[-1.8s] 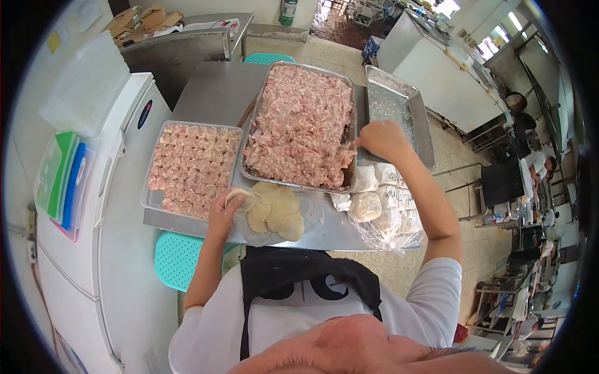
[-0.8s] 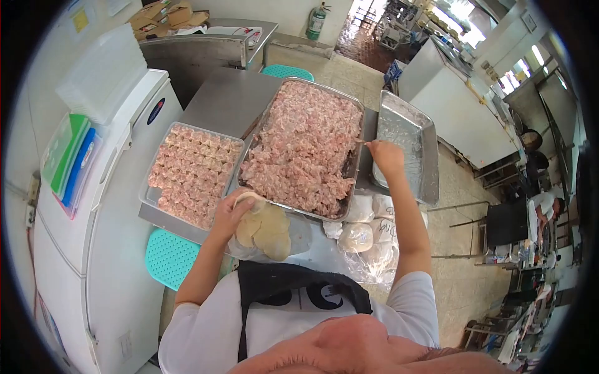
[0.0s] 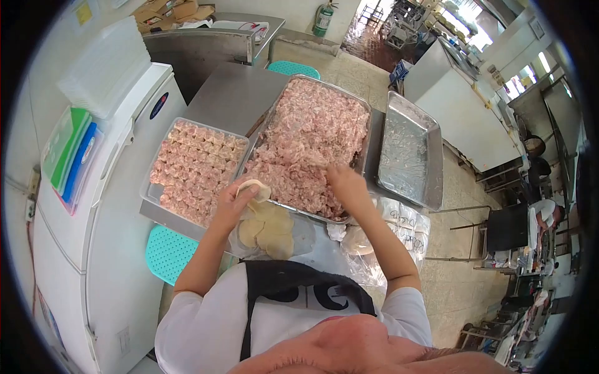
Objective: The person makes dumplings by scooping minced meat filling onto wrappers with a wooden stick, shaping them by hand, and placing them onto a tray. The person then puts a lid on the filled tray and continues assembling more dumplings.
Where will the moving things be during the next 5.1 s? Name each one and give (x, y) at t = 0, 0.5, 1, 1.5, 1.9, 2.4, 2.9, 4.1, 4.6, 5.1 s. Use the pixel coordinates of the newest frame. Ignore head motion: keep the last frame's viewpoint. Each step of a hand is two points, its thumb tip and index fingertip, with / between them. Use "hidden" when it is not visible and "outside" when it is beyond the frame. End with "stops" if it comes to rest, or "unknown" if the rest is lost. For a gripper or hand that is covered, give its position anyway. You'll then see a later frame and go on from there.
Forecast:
wooden filling stick: (316, 167) (339, 127) (296, 132) (353, 127) (343, 142) (342, 173) (343, 181) (317, 216) (331, 189) (320, 182)
round dumpling wrapper: (255, 191) (227, 193) (232, 188) (216, 198) (229, 213) (260, 213) (244, 205) (293, 218) (320, 170) (290, 166)
left hand: (255, 185)/(258, 181) (228, 189)/(232, 185) (233, 182)/(236, 178) (215, 192)/(220, 187) (230, 207)/(234, 204) (263, 209)/(265, 206) (247, 199)/(250, 194) (298, 216)/(300, 211) (295, 148)/(322, 147) (259, 139)/(291, 141)
right hand: (329, 176)/(333, 175) (358, 131)/(360, 133) (305, 130)/(316, 135) (358, 124)/(371, 129) (348, 141)/(355, 147) (352, 174)/(360, 178) (361, 193)/(371, 192) (333, 216)/(342, 219) (338, 192)/(331, 195) (345, 197)/(344, 188)

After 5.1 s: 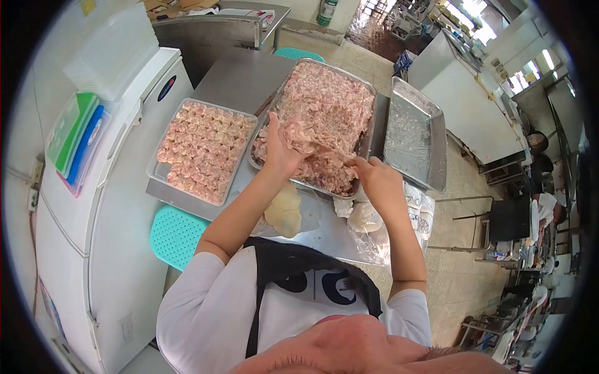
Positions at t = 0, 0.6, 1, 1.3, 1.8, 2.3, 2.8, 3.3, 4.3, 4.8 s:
wooden filling stick: (329, 152) (332, 156) (353, 132) (360, 149) (359, 148) (336, 160) (340, 175) (291, 178) (294, 202) (314, 169)
round dumpling wrapper: (299, 137) (306, 142) (298, 134) (303, 138) (319, 151) (306, 148) (313, 165) (268, 168) (166, 163) (169, 156)
left hand: (271, 111)/(301, 115) (317, 146)/(315, 104) (312, 144)/(307, 137) (313, 155)/(299, 127) (332, 163)/(328, 137) (320, 160)/(312, 147) (325, 183)/(324, 164) (283, 189)/(281, 161) (171, 163)/(161, 143) (168, 161)/(164, 142)
right hand: (354, 167)/(352, 159) (355, 165)/(351, 167) (370, 149)/(366, 138) (385, 165)/(380, 155) (392, 169)/(387, 157) (353, 171)/(352, 161) (366, 185)/(362, 176) (323, 197)/(324, 185) (296, 222)/(293, 215) (323, 201)/(320, 196)

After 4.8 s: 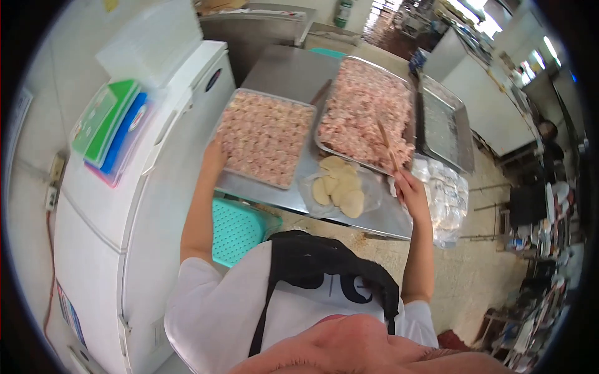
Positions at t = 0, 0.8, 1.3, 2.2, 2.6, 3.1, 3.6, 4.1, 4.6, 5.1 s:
wooden filling stick: (387, 146) (400, 170) (419, 152) (375, 150) (378, 141) (388, 145) (377, 170) (397, 147) (402, 137) (375, 160)
round dumpling wrapper: hidden (360, 191) (365, 191) (345, 137) (365, 125) (371, 123) (362, 112) (358, 110) (351, 117) (348, 165)
round dumpling wrapper: hidden hidden hidden (355, 162) (365, 151) (377, 164) (370, 196) stops
left hand: (224, 148)/(221, 129) (362, 198)/(364, 190) (366, 193)/(368, 182) (339, 132)/(341, 130) (362, 112)/(369, 112) (362, 111)/(368, 114) (369, 98)/(366, 99) (361, 95)/(359, 100) (353, 103)/(353, 108) (342, 151)/(350, 149)
right hand: (398, 173)/(392, 170) (410, 173)/(415, 177) (420, 155)/(413, 164) (370, 161)/(367, 162) (384, 151)/(378, 156) (402, 157)/(396, 158) (391, 177)/(390, 180) (402, 149)/(407, 155) (409, 137)/(417, 142) (384, 160)/(388, 165)

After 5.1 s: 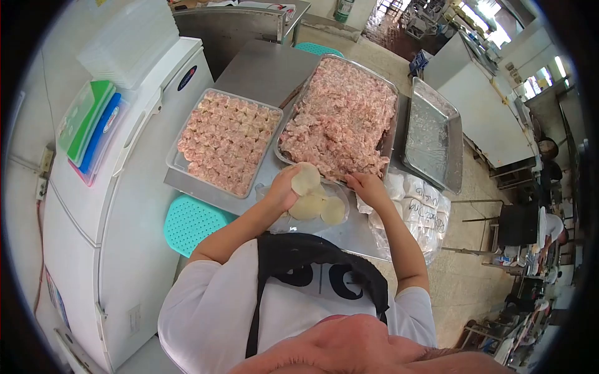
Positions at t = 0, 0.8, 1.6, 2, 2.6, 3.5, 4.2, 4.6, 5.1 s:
wooden filling stick: (338, 175) (358, 147) (386, 156) (378, 152) (368, 172) (346, 173) (284, 176) (318, 196) (333, 189)
round dumpling wrapper: (305, 179) (335, 129) (343, 135) (342, 143) (356, 163) (313, 158) (184, 146) (179, 158) (183, 157)
left hand: (299, 163)/(310, 161) (311, 106)/(339, 110) (347, 144)/(342, 105) (355, 156)/(350, 140) (369, 177)/(373, 156) (321, 172)/(322, 153) (192, 159)/(191, 138) (180, 162)/(175, 142) (183, 158)/(183, 136)
right hand: (347, 175)/(353, 180) (377, 167)/(379, 158) (414, 176)/(409, 168) (403, 167)/(404, 157) (392, 188)/(388, 180) (370, 193)/(373, 182) (293, 199)/(294, 189) (319, 220)/(315, 214) (335, 210)/(331, 205)

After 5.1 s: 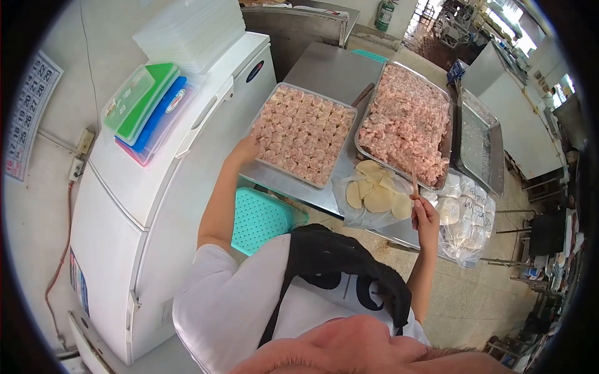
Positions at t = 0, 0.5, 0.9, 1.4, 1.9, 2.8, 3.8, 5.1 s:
wooden filling stick: (415, 180) (434, 169) (437, 174) (444, 172) (444, 176) (423, 182) (422, 156) (440, 154)
round dumpling wrapper: hidden (390, 199) (392, 198) (398, 196) (406, 177) (407, 177) (404, 138) (411, 144)
left hand: (257, 146)/(257, 125) (334, 150)/(336, 131) (400, 191)/(402, 184) (401, 186)/(402, 180) (400, 171)/(400, 168) (407, 175)/(409, 176) (386, 113)/(407, 118) (418, 152)/(413, 142)
right hand: (417, 198)/(411, 195) (448, 182)/(449, 179) (443, 177)/(447, 181) (451, 174)/(454, 173) (454, 177)/(454, 178) (441, 187)/(440, 190) (438, 179)/(440, 171) (455, 169)/(454, 160)

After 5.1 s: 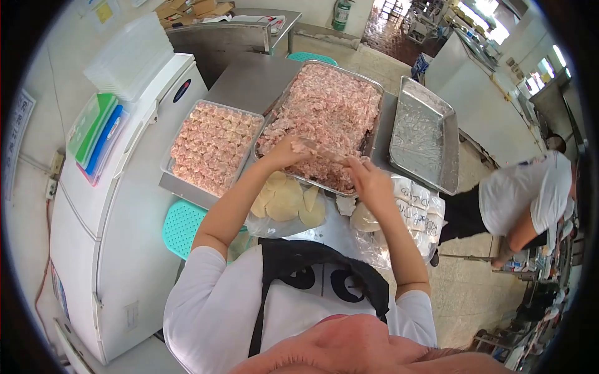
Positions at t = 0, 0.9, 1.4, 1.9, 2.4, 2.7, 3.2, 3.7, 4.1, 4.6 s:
wooden filling stick: (328, 154) (330, 159) (308, 173) (294, 185) (274, 196) (268, 199) (273, 206) (271, 203) (273, 200) (345, 184)
round dumpling wrapper: (300, 147) (310, 151) (282, 160) (165, 161) (170, 155) (167, 156) (171, 153) (164, 157) (170, 159) (170, 159)
left hand: (312, 155)/(312, 144) (322, 167)/(320, 148) (294, 174)/(292, 157) (169, 165)/(165, 147) (171, 159)/(168, 143) (169, 160)/(165, 149) (169, 156)/(167, 146) (159, 162)/(163, 149) (174, 167)/(178, 156) (215, 187)/(224, 174)
right hand: (350, 170)/(351, 159) (356, 175)/(356, 164) (334, 190)/(336, 180) (298, 200)/(296, 195) (275, 222)/(274, 216) (268, 224)/(268, 217) (273, 230)/(273, 224) (271, 225)/(271, 219) (272, 220)/(273, 214) (356, 186)/(367, 191)

